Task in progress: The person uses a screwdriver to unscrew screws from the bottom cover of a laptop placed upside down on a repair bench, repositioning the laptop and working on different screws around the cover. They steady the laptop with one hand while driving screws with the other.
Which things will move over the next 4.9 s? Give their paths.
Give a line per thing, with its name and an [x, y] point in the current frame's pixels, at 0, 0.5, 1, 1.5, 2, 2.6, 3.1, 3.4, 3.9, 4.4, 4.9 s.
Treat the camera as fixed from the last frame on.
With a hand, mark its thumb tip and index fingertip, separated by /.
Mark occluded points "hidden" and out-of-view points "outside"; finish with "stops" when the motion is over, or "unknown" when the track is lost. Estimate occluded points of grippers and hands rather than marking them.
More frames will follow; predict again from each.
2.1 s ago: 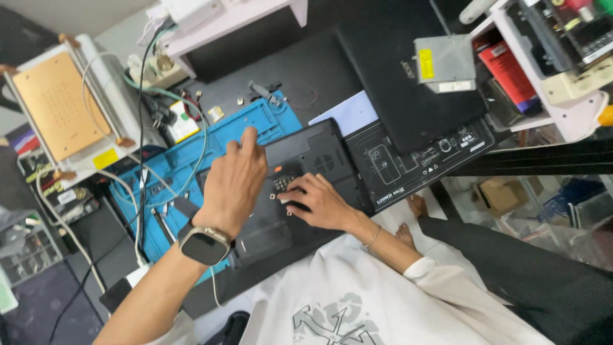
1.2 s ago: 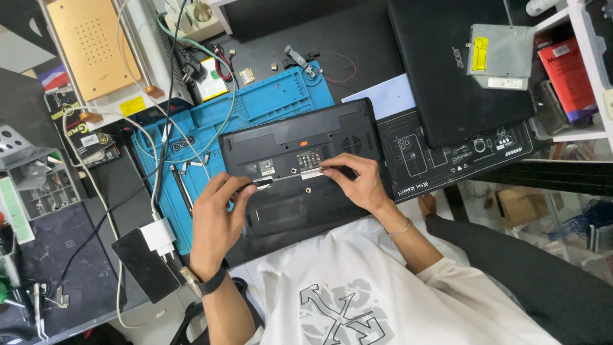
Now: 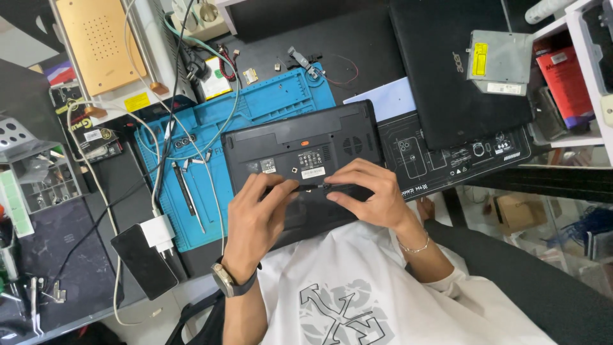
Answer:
black-handled screwdriver: [306, 187] [312, 190] [308, 192] [309, 192] [308, 189] [311, 190] [313, 195] [285, 190] [296, 188] [301, 181] [299, 144]
left hand: [293, 197]/[294, 184] [296, 204]/[306, 187] [287, 208]/[301, 190] [289, 208]/[302, 190] [281, 207]/[292, 188] [292, 202]/[301, 187] [302, 205]/[304, 193] [260, 200]/[259, 192] [277, 196]/[273, 189] [284, 187]/[282, 180] [285, 155]/[277, 151]
right hand: [331, 196]/[331, 182] [333, 190]/[330, 183] [329, 190]/[326, 183] [330, 193]/[330, 186] [335, 187]/[337, 179] [328, 189]/[326, 180] [333, 187]/[333, 183] [357, 167]/[358, 164] [348, 174]/[353, 166] [350, 171]/[353, 165] [362, 138]/[382, 112]

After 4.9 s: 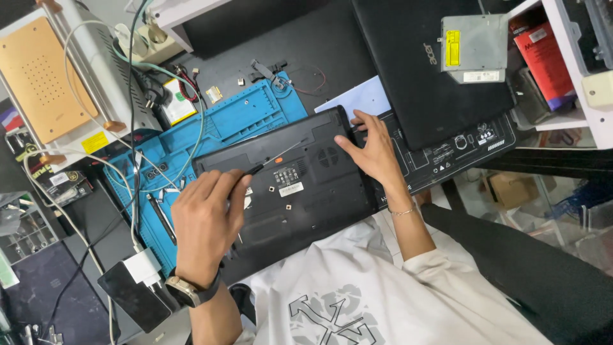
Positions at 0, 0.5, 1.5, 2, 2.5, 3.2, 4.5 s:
black-handled screwdriver: [263, 166] [204, 188] [176, 214] [219, 206] hidden hidden [227, 196]
left hand: [250, 180]/[241, 177] [194, 207]/[196, 200] [170, 230]/[192, 235] [211, 223]/[201, 217] [241, 202]/[248, 173] [259, 176]/[255, 172] [207, 213]/[206, 202]
right hand: [339, 140]/[357, 109] [331, 141]/[349, 117] [335, 127]/[339, 110] [334, 122]/[337, 108] [334, 122]/[334, 108] [334, 120]/[334, 108] [324, 109]/[348, 99]

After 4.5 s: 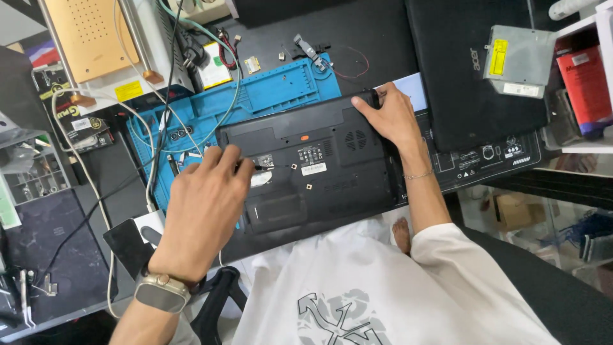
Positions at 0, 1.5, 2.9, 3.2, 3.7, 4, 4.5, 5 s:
black-handled screwdriver: [260, 168] [277, 189] [281, 181] [283, 177] hidden hidden hidden hidden
left hand: [238, 181]/[239, 170] [257, 201]/[245, 202] [262, 199]/[255, 194] [258, 195]/[265, 181] [268, 187]/[270, 179] [281, 189]/[282, 179] [294, 192]/[288, 192] [281, 170]/[273, 164]
right hand: [355, 100]/[379, 93] [322, 181]/[322, 173] [321, 173]/[320, 164] [315, 176]/[312, 163] [304, 165]/[299, 115] stops

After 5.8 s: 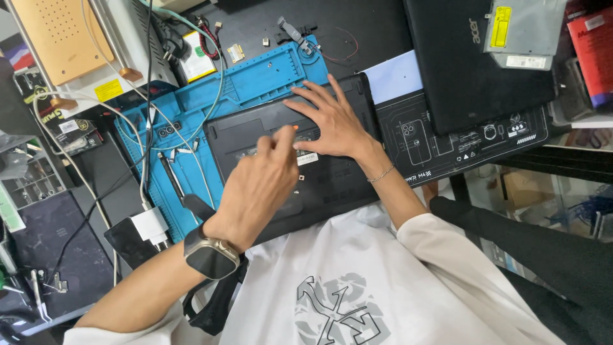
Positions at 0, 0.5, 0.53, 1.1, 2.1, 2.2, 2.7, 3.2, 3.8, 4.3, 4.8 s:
black-handled screwdriver: hidden hidden hidden [255, 163] [243, 169] [244, 169] [253, 171] [289, 181] [291, 190] [284, 192] [289, 184]
left hand: [274, 160]/[266, 153] [273, 163]/[265, 158] [277, 164]/[270, 158] [230, 178]/[234, 165] [224, 186]/[227, 170] [222, 190]/[227, 171] [231, 189]/[233, 174] [270, 194]/[274, 175] [273, 201]/[272, 185] [272, 201]/[266, 187] [272, 200]/[269, 182]
right hand: [295, 150]/[287, 103] [297, 147]/[288, 104] [298, 147]/[288, 104] [297, 164]/[288, 141] [292, 169]/[287, 153] [293, 169]/[289, 155] [313, 156]/[310, 151] [306, 184]/[307, 173] [322, 185]/[320, 180] [325, 172]/[326, 170] [321, 177]/[321, 170]

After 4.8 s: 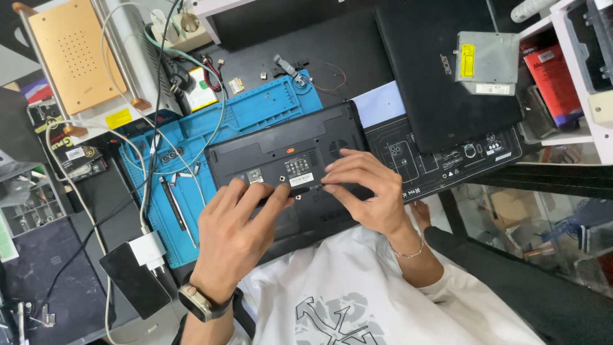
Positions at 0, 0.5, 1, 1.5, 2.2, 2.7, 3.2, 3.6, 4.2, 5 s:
black-handled screwdriver: [301, 191] [291, 187] [292, 188] [305, 147] hidden hidden hidden hidden [332, 146] [331, 149]
left hand: [286, 204]/[285, 186] [264, 202]/[261, 189] [269, 200]/[265, 184] [295, 162]/[290, 153] [321, 144]/[324, 133] [327, 133]/[321, 125] [326, 131]/[322, 124] [320, 134]/[319, 128] [307, 155]/[316, 142] [320, 153]/[307, 149]
right hand: [327, 187]/[328, 179] [358, 166]/[367, 161] [352, 169]/[359, 161] [331, 158]/[335, 137] [332, 158]/[336, 131] [335, 160]/[338, 134] [335, 160]/[340, 134] [335, 162]/[338, 135] [337, 169]/[340, 156] [353, 163]/[353, 146]

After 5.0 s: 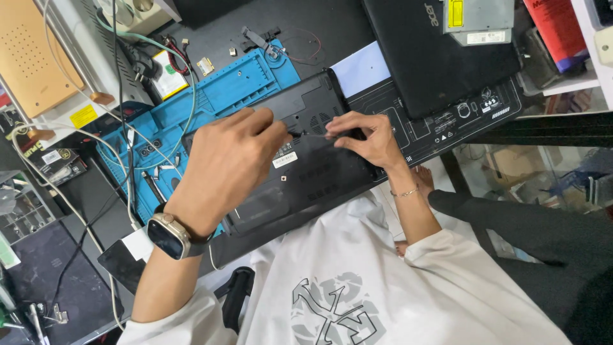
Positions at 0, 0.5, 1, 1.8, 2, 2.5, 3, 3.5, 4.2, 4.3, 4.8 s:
black-handled screwdriver: [298, 134] hidden hidden hidden hidden [272, 159] [301, 165] [307, 169] [309, 169] [309, 167] [309, 173]
left hand: [285, 140]/[271, 138] [303, 171]/[301, 166] [311, 160]/[305, 151] [337, 161]/[332, 156] [327, 154]/[320, 146] [259, 176]/[255, 171] [276, 184]/[268, 176] [280, 186]/[272, 179] [286, 188]/[282, 178] [286, 187]/[283, 177] [290, 193]/[287, 183]
right hand: [336, 141]/[334, 123] [333, 126]/[333, 109] [334, 125]/[332, 109] [333, 127]/[330, 115] [333, 129]/[329, 121] [319, 155]/[311, 106] [310, 160]/[311, 153] [314, 173]/[317, 161] [317, 167]/[320, 162] stops

